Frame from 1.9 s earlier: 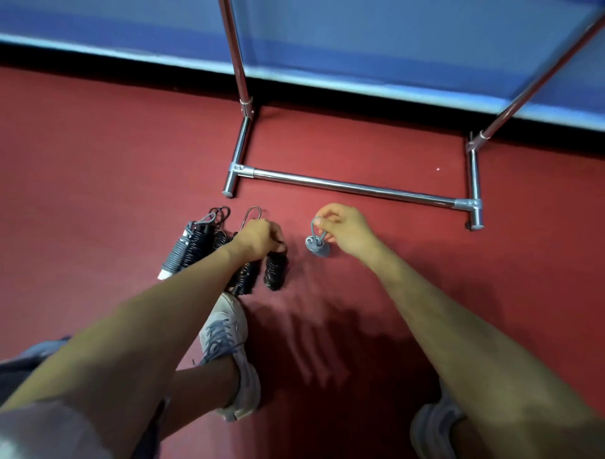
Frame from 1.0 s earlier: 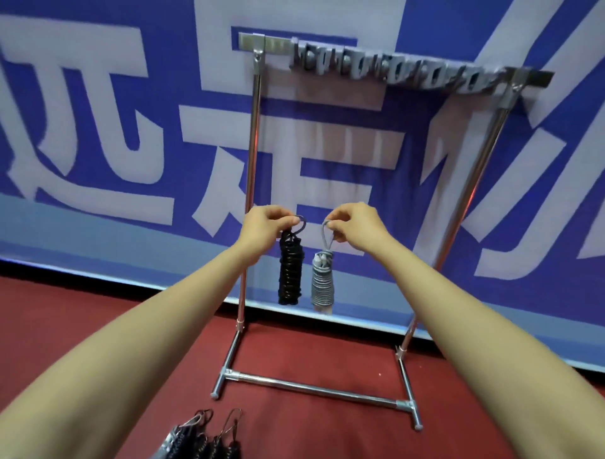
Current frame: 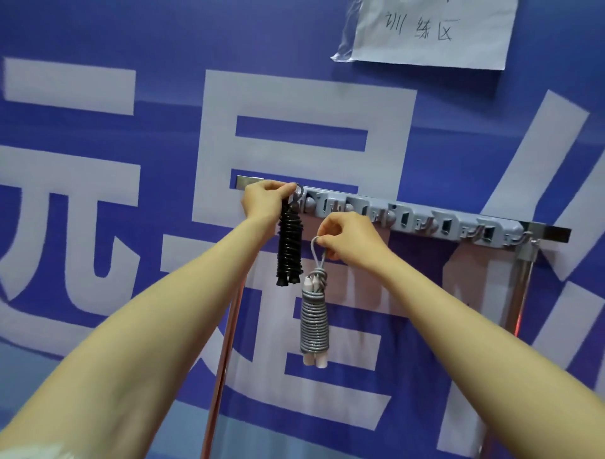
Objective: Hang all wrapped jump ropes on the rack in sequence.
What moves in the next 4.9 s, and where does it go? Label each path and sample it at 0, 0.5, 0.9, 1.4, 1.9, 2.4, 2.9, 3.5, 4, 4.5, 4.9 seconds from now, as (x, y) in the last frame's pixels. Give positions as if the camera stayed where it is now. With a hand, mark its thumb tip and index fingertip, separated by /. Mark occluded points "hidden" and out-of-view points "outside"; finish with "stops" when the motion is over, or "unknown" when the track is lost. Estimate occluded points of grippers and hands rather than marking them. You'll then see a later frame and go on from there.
black wrapped jump rope: (289, 246) (293, 255) (296, 262) stops
gray wrapped jump rope: (314, 320) (325, 295) (338, 275) (327, 274) (344, 299) stops
left hand: (297, 183)/(293, 188) (318, 222)/(317, 219) (334, 210)/(334, 209) (331, 221)/(329, 216) (277, 360)/(288, 340) outside outside outside outside outside outside
right hand: (319, 238)/(319, 237) (331, 225)/(329, 223) (337, 207)/(342, 201) (339, 227)/(343, 219) (375, 344)/(362, 314) outside outside outside outside outside outside

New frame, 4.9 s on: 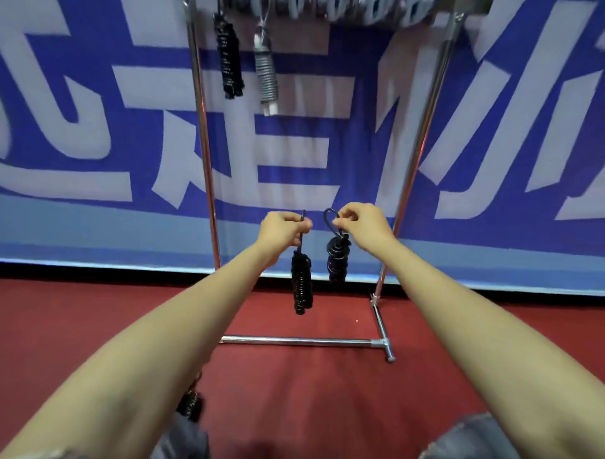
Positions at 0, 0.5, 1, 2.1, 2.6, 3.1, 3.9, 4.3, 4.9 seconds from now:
black wrapped jump rope: (337, 258) (336, 144) (311, 75) (306, 62) stops
slim black wrapped jump rope: (302, 281) (308, 174) (290, 102) (290, 136) (340, 99) (342, 96) (339, 106) stops
left hand: (309, 227)/(310, 226) (328, 88)/(325, 89) (303, 18)/(303, 28) (309, 60)/(304, 53) (342, 10)/(336, 4) (339, 7)/(338, 8) (288, 163)/(290, 146) (236, 297)/(239, 281) (178, 396)/(177, 385)
right hand: (334, 221)/(338, 223) (330, 81)/(337, 83) (315, 14)/(320, 18) (325, 42)/(317, 40) (355, 17)/(356, 17) (368, 13)/(363, 13) (354, 149)/(341, 114) (286, 285)/(273, 262) (203, 389)/(211, 382)

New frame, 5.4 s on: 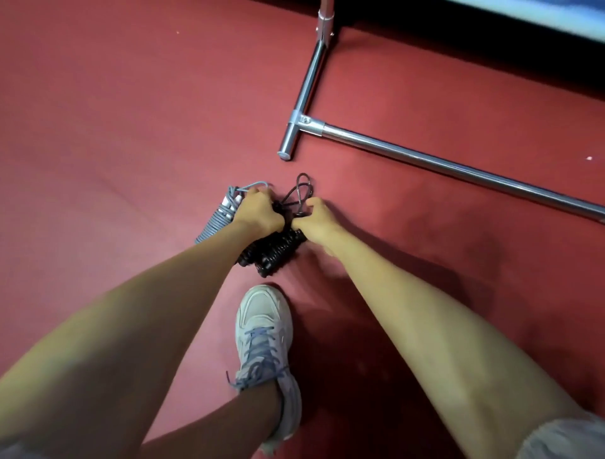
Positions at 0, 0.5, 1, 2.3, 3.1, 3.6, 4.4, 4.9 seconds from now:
glossy black wrapped jump rope: (282, 251) (411, 252) outside hidden hidden hidden hidden hidden
thick black wrapped jump rope: (257, 244) (340, 258) (517, 267) hidden hidden hidden hidden hidden
left hand: (279, 227)/(275, 201) (377, 235)/(364, 218) (571, 213)/(559, 171) unknown
right hand: (293, 227)/(299, 211) (428, 211)/(424, 223) outside unknown

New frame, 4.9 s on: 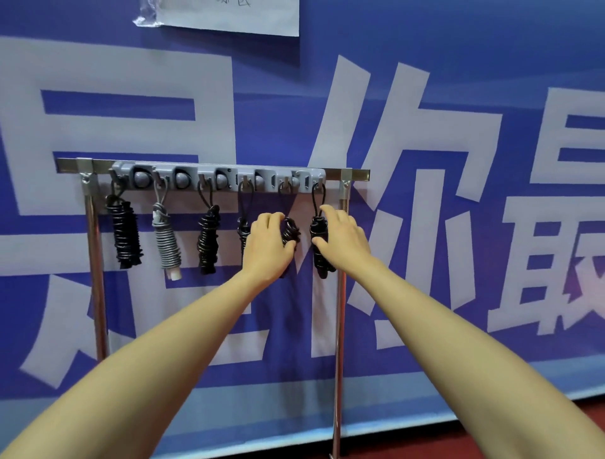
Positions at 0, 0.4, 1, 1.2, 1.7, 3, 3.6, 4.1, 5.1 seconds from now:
gray wrapped jump rope: outside outside outside outside outside outside outside (337, 312) (315, 250)
left hand: (291, 240)/(282, 217) (179, 356)/(175, 323) outside outside outside outside/(255, 443) (282, 339)/(283, 340) (309, 250)/(313, 251) (309, 200)/(307, 202)
right hand: (316, 236)/(324, 207) (242, 338)/(241, 299) outside outside outside (266, 448)/(263, 431) (314, 347)/(322, 338) (340, 240)/(339, 241) (323, 190)/(324, 193)

